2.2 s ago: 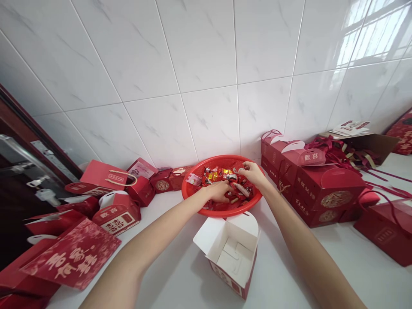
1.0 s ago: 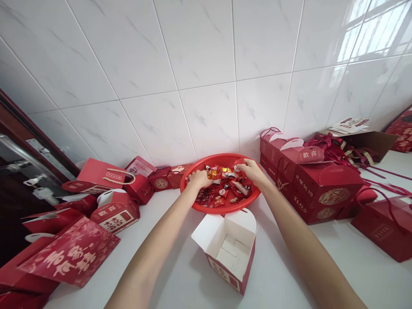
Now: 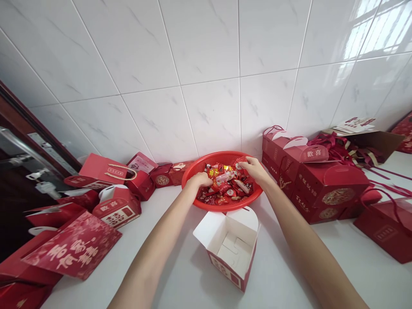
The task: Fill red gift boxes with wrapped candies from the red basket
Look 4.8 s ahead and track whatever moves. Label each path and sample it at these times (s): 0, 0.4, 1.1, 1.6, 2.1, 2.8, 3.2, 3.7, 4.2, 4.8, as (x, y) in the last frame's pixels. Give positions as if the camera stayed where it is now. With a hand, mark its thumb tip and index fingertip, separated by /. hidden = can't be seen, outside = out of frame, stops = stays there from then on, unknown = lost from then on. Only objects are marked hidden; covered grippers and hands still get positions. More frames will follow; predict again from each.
handful of red wrapped candies: (241, 164) (241, 164) (241, 162) (241, 163) (242, 163) (244, 163) (244, 165) (244, 164) (234, 162) (235, 176)
left hand: (211, 187)/(210, 185) (219, 202)/(215, 193) (219, 176)/(218, 176) (222, 170)/(221, 164) (229, 171)/(226, 165) (219, 173)/(221, 167) (234, 202)/(240, 195) (222, 185)/(231, 178) (221, 170)/(218, 159) (211, 184)/(206, 167)

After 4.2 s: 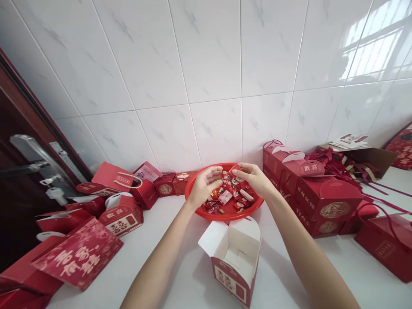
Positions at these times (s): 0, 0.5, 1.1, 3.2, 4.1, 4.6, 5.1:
red gift box with white interior: (235, 262) (235, 262) (235, 262) (235, 262) (238, 279) (237, 277) (233, 274)
handful of red wrapped candies: (237, 173) (239, 187) (233, 240) (234, 260) hidden hidden hidden
left hand: (224, 181)/(222, 170) (217, 194)/(212, 178) (198, 190)/(198, 182) (215, 248)/(209, 241) outside/(222, 283) unknown
right hand: (231, 171)/(232, 174) (232, 185)/(233, 190) (225, 228)/(239, 234) (256, 250)/(258, 227) (246, 256)/(249, 238) (247, 252)/(249, 245) (245, 262)/(245, 254)

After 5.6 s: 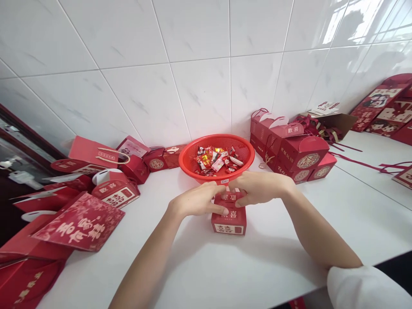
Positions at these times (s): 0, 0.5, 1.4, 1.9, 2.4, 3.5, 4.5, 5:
red gift box with white interior: (229, 213) (225, 212) (376, 187) (326, 149) (333, 145) stops
red gift box with cord handle: (115, 190) (115, 190) (115, 190) (115, 190) (115, 190) (127, 189) (250, 215) (244, 212)
left hand: (228, 211)/(223, 203) (225, 204)/(217, 203) (220, 185)/(219, 178) (218, 182)/(217, 175) (220, 186)/(220, 176) (123, 188)/(123, 190) (254, 223)/(245, 224) (234, 225)/(226, 216)
right hand: (237, 205)/(238, 201) (222, 226)/(223, 199) (362, 183)/(368, 174) (316, 133)/(325, 129) (328, 120)/(333, 119) (240, 209)/(236, 213) (253, 198)/(254, 204) (265, 216)/(244, 183)

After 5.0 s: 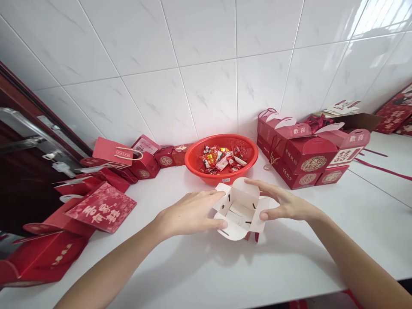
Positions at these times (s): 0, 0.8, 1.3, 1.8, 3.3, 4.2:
red gift box with cord handle: (241, 211) (230, 204) stops
red snack packet with yellow corner: hidden hidden hidden (221, 150) (231, 144) (232, 145)
left hand: (227, 221)/(222, 213) (215, 176)/(212, 176) (214, 158)/(209, 156) (221, 149)/(214, 154) (213, 174)/(212, 170) (208, 154)/(213, 140)
right hand: (259, 216)/(242, 183) (251, 181)/(238, 166) (224, 153)/(224, 149) (222, 153)/(225, 151) (229, 148)/(228, 143) (226, 146)/(226, 142)

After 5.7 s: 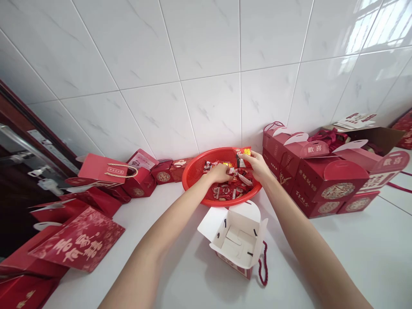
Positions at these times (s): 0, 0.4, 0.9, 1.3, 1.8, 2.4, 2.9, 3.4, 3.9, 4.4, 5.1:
red snack packet with yellow corner: (243, 158) (243, 158) (243, 159) (243, 159) (245, 156) (243, 178) (247, 185) (253, 188) (249, 197) (256, 196) (277, 180)
small orange-red wrapped candies: hidden hidden hidden hidden (227, 164) (208, 175) (208, 180) (196, 192) (203, 196) (205, 193) (232, 182)
left hand: (231, 179)/(229, 179) (225, 186)/(227, 184) unknown
right hand: (237, 154)/(239, 153) (237, 155)/(238, 153) (237, 156)/(238, 153) (238, 156)/(238, 154) (239, 152)/(241, 151) (237, 168)/(229, 166) (241, 177)/(230, 171) (248, 179)/(234, 173) (245, 189)/(232, 183) (253, 186)/(235, 179) (269, 170)/(258, 170)

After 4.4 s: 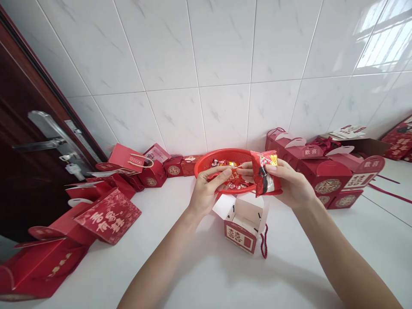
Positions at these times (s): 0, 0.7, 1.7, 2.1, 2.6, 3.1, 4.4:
red gift box with cord handle: (243, 222) (243, 222) (246, 223) (245, 227) (243, 227) (244, 224) (246, 232)
red snack packet with yellow corner: (266, 173) (281, 164) (254, 189) (249, 203) (244, 224) (245, 225) hidden
small orange-red wrapped candies: (224, 176) (246, 168) (245, 227) (245, 227) hidden hidden hidden
left hand: (237, 172)/(234, 170) (246, 196)/(253, 193) (235, 208)/(236, 201) (231, 232)/(233, 208) (231, 234)/(234, 208) (229, 228)/(232, 205) (245, 231)/(247, 218)
right hand: (264, 166)/(250, 164) (275, 157)/(266, 159) (247, 194)/(247, 190) (243, 200)/(240, 190) (240, 219)/(241, 224) (271, 218)/(269, 203) (267, 221)/(260, 222)

